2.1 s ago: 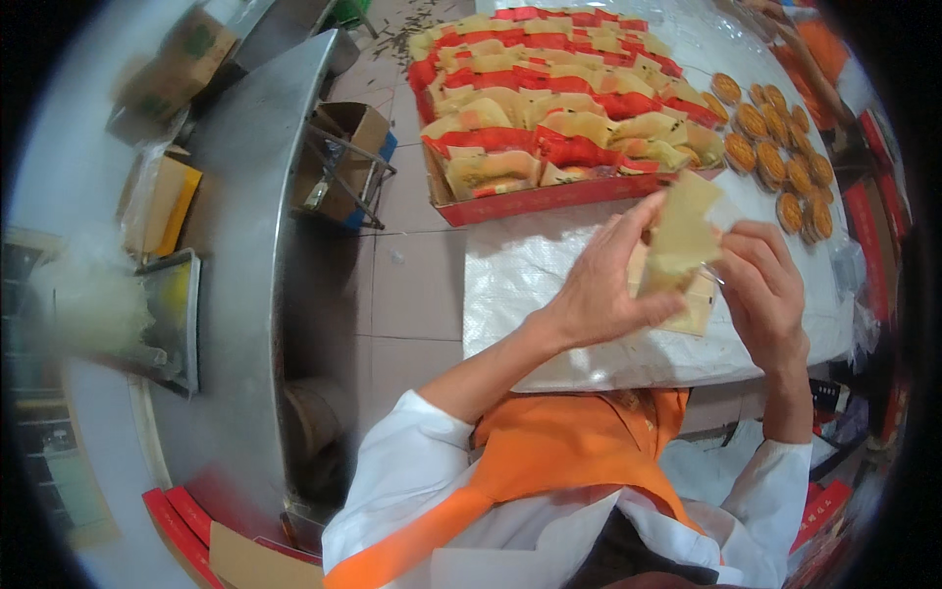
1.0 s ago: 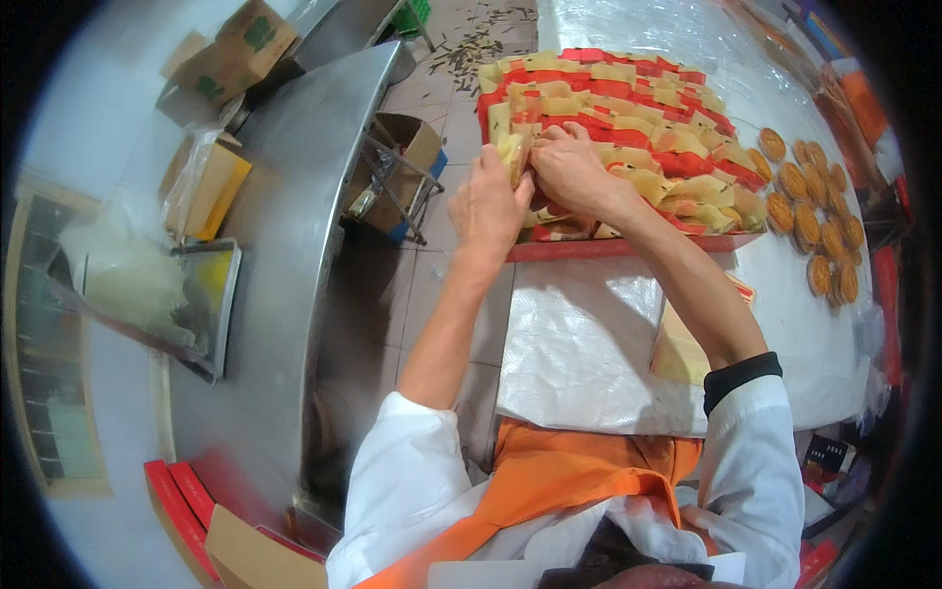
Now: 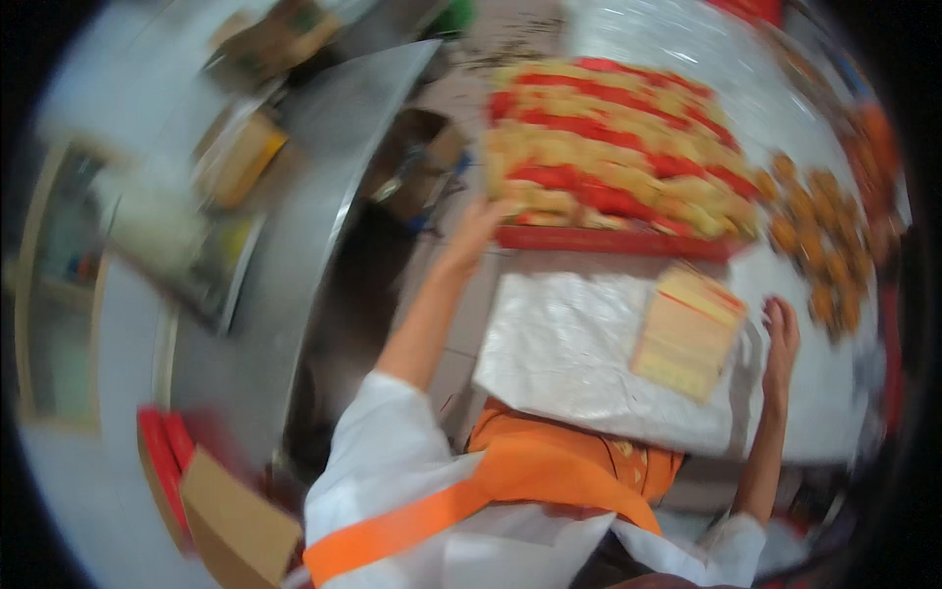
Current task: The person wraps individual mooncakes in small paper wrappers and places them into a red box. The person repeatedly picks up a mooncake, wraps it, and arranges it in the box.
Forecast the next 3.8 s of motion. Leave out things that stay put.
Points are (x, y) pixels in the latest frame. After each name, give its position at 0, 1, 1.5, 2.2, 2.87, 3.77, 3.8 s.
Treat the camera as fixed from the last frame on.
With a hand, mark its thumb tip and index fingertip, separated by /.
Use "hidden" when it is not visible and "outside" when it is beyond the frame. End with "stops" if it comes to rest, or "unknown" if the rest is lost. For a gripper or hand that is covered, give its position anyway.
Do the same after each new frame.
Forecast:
red box full of wrapped mooncakes: (618, 159) (622, 168) (614, 173) (615, 175) (406, 107) (343, 113) (343, 113)
left hand: (507, 202)/(512, 193) (504, 198)/(509, 179) (479, 189)/(497, 180) (495, 204)/(506, 186) (285, 183)/(303, 174) (530, 160)/(518, 125) (546, 165)/(536, 130)
right hand: (776, 303)/(770, 294) (772, 218)/(742, 222) (755, 228)/(734, 225) (768, 227)/(759, 216) (539, 53)/(523, 59) (736, 134)/(731, 100) (772, 134)/(770, 94)

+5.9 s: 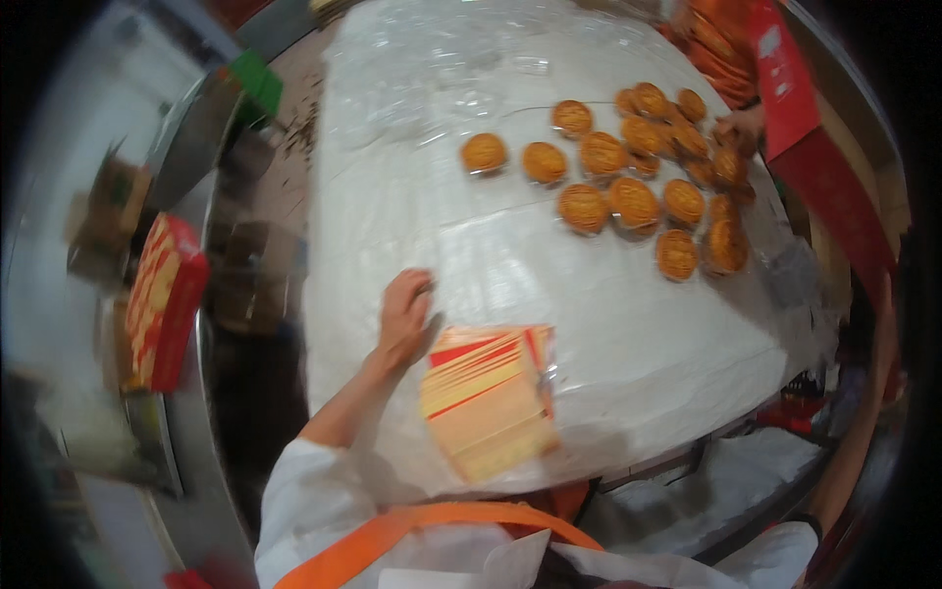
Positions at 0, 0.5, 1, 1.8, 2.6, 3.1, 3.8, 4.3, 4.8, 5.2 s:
open red cardboard box: (824, 155) (309, 284) (374, 247) stops
mooncake in clear tray: (633, 202) (633, 202) (633, 202) (633, 202) (633, 202) (633, 202) (638, 313) (553, 439) (537, 451) (493, 468)
tan wrapper with red label: (493, 424) (493, 424) (493, 424) (493, 424) (478, 414) (473, 419) (482, 424) (478, 425) (490, 445) (469, 469)
left hand: (428, 308)/(427, 284) (412, 445)/(408, 436) (422, 440)/(420, 428) (505, 436)/(505, 421) (498, 431)/(506, 422) (497, 426)/(498, 419) (508, 428)/(508, 423) (504, 428)/(507, 424) (512, 465)/(517, 463) (465, 432)/(472, 433)
right hand: (886, 272)/(890, 256) (391, 312)/(374, 302) (439, 287)/(426, 266) (535, 432)/(544, 411) (529, 435)/(535, 411) (645, 279)/(648, 259) (674, 340)/(669, 336) (591, 444)/(585, 444) (545, 445)/(535, 428) (518, 501)/(512, 491)

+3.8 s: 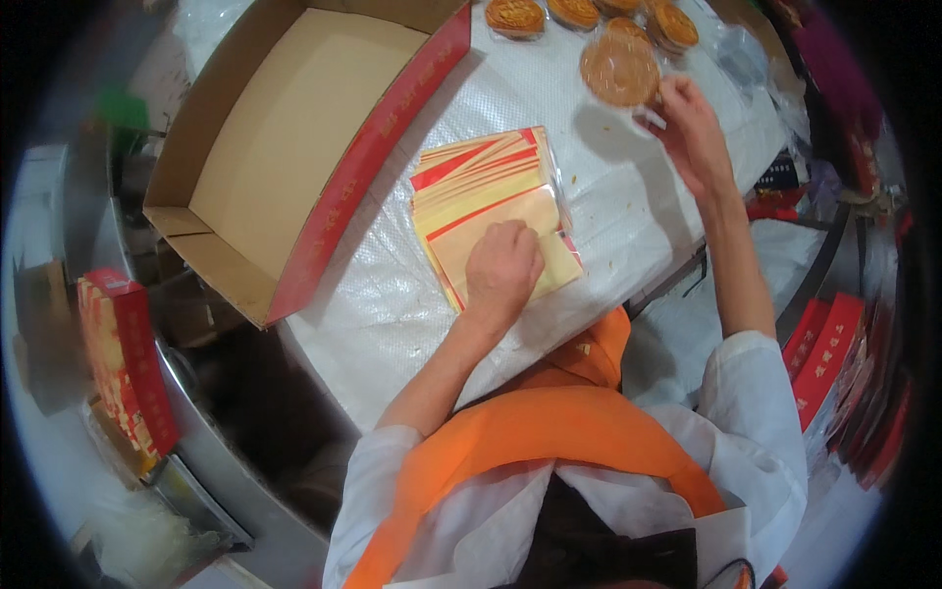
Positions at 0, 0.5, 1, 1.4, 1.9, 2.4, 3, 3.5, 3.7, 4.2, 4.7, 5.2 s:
open red cardboard box: (306, 140) (306, 140) (306, 140) (306, 140) (306, 140) (301, 142) (307, 142) (306, 160) stops
mooncake in clear tray: (618, 69) (587, 234) (578, 252) (560, 262) (483, 190) (240, 54) (311, 35) (300, 27) stops
tan wrapper with red label: (503, 253) (502, 251) (531, 261) (535, 275) (472, 182) (221, 61) (294, 29) (286, 18) stops
mooncake in clear tray: (515, 16) (515, 16) (515, 16) (515, 16) (515, 16) (515, 16) (515, 16) (507, 17) (520, 38) (647, 166) (617, 174) (623, 195)
left hand: (531, 249)/(530, 242) (529, 248)/(532, 239) (564, 274)/(573, 264) (510, 227)/(519, 227) (490, 227)/(453, 171) (243, 59)/(234, 55) (295, 49)/(265, 53) (339, 140)/(297, 94) (442, 207)/(423, 164) (609, 209)/(587, 157) (590, 199)/(566, 164) (528, 256)/(527, 247)
right hand: (665, 87)/(657, 88) (630, 225)/(622, 231) (586, 241)/(564, 231) (603, 301)/(595, 287) (550, 227)/(559, 211) (416, 161)/(414, 137) (417, 185)/(413, 161) (498, 42)/(493, 14) (512, 71)/(507, 42) (678, 158)/(668, 152) (652, 180)/(642, 159) (648, 197)/(643, 185)

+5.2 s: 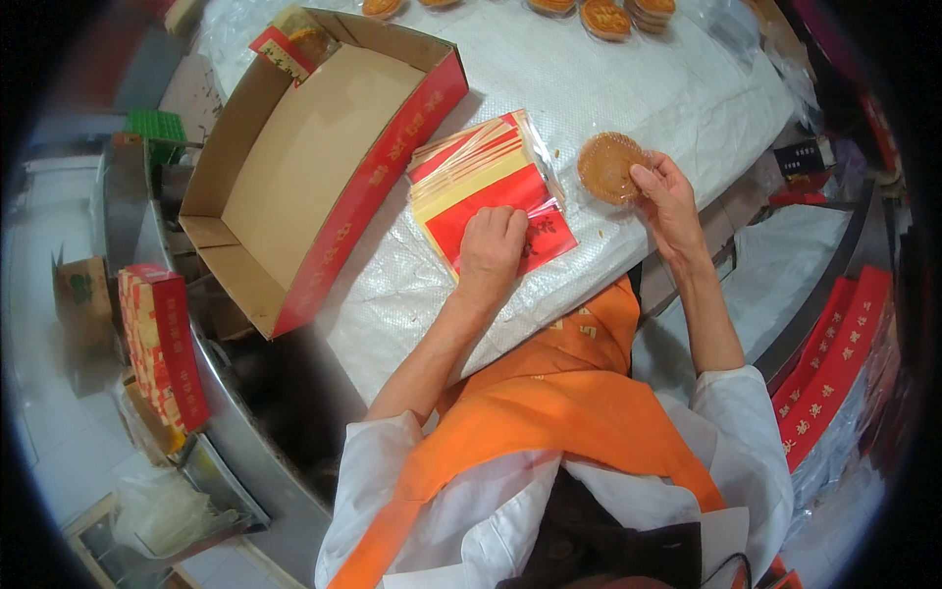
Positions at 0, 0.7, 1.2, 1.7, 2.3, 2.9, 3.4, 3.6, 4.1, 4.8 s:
mooncake in clear tray: (612, 168) (596, 177) (577, 209) (524, 224) (484, 196) (301, 60) (308, 51) stops
red wrapper: (500, 228) (503, 227) (504, 231) (507, 223) (490, 148) (299, 56) (302, 57) (293, 48) stops
mooncake in clear tray: outside outside outside outside outside outside outside (498, 28) (595, 112) (602, 146)
left hand: (523, 234)/(519, 223) (519, 228)/(518, 215) (525, 230)/(521, 213) (503, 217)/(499, 215) (534, 235)/(512, 154) (313, 62)/(293, 57) (318, 75)/(278, 79) (304, 84)/(263, 93) (495, 129)/(452, 64) (530, 213)/(508, 169)
right hand: (634, 165)/(631, 156) (617, 169)/(613, 163) (581, 193)/(580, 172) (575, 225)/(567, 204) (552, 187)/(522, 168) (550, 62)/(545, 46) (438, 35)/(425, 2) (494, 63)/(478, 32) (635, 97)/(625, 96) (620, 156)/(619, 142)

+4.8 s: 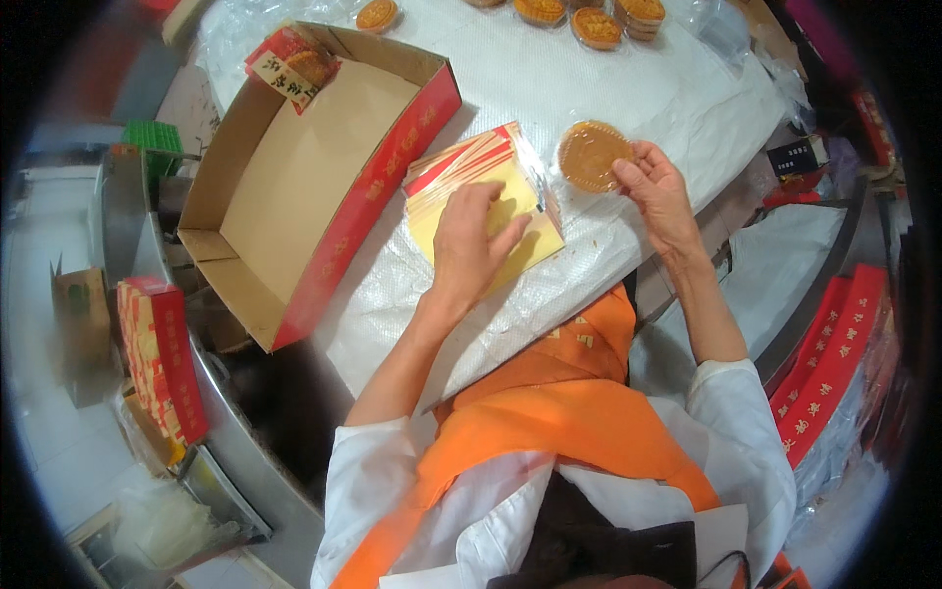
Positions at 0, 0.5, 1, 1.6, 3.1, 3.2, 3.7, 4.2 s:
mooncake in clear tray: (595, 156) (592, 170) (551, 205) (522, 227) (331, 73) (336, 69) (321, 66) (321, 66)
yellow wrapper with red label: (493, 228) (482, 230) (476, 229) (494, 235) (313, 68) (319, 65) (308, 62) (308, 62)
mooncake in clear tray: (377, 15) (377, 15) (377, 15) (377, 15) (380, 20) (386, 25) (553, 84) (559, 158)
left hand: (525, 224)/(502, 182) (500, 231)/(498, 227) (502, 236)/(500, 225) (504, 227)/(500, 219) (330, 84)/(283, 98) (333, 81)/(290, 95) (353, 91)/(307, 58) (558, 166)/(517, 127)
right hand: (613, 166)/(612, 151) (610, 170)/(607, 160) (565, 196)/(562, 177) (550, 214)/(537, 203) (389, 34)/(372, 18) (387, 44)/(374, 26) (582, 60)/(547, 66) (591, 141)/(564, 140)

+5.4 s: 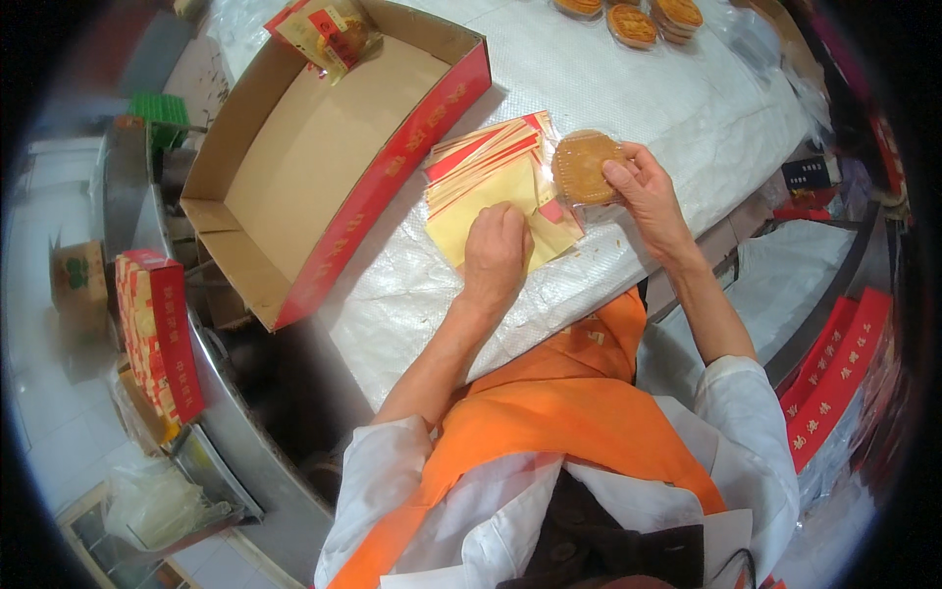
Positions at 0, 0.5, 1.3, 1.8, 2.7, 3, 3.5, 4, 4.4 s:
mooncake in clear tray: (587, 166) (564, 188) (558, 251) (478, 101) (356, 46) stops
yellow wrapper with red label: (500, 221) (501, 228) (521, 235) (468, 78) (338, 35) stops
mooncake in clear tray: (677, 9) (677, 9) (677, 9) (677, 9) (677, 9) (685, 8) (580, 163) (620, 175) (603, 172)
left hand: (521, 223)/(520, 218) (531, 227)/(532, 216) (497, 192)/(509, 181) (487, 133)/(453, 93) (348, 76)/(311, 65) (281, 113)/(232, 89) (577, 163)/(553, 131) (541, 223)/(529, 200) (520, 223)/(520, 218)
right hand: (605, 166)/(601, 153) (573, 183)/(577, 167) (598, 243)/(588, 232) (578, 122)/(571, 99) (678, 26)/(691, 3) (678, 10)/outside (627, 151)/(584, 146) (642, 163)/(634, 160) (624, 160)/(616, 161)

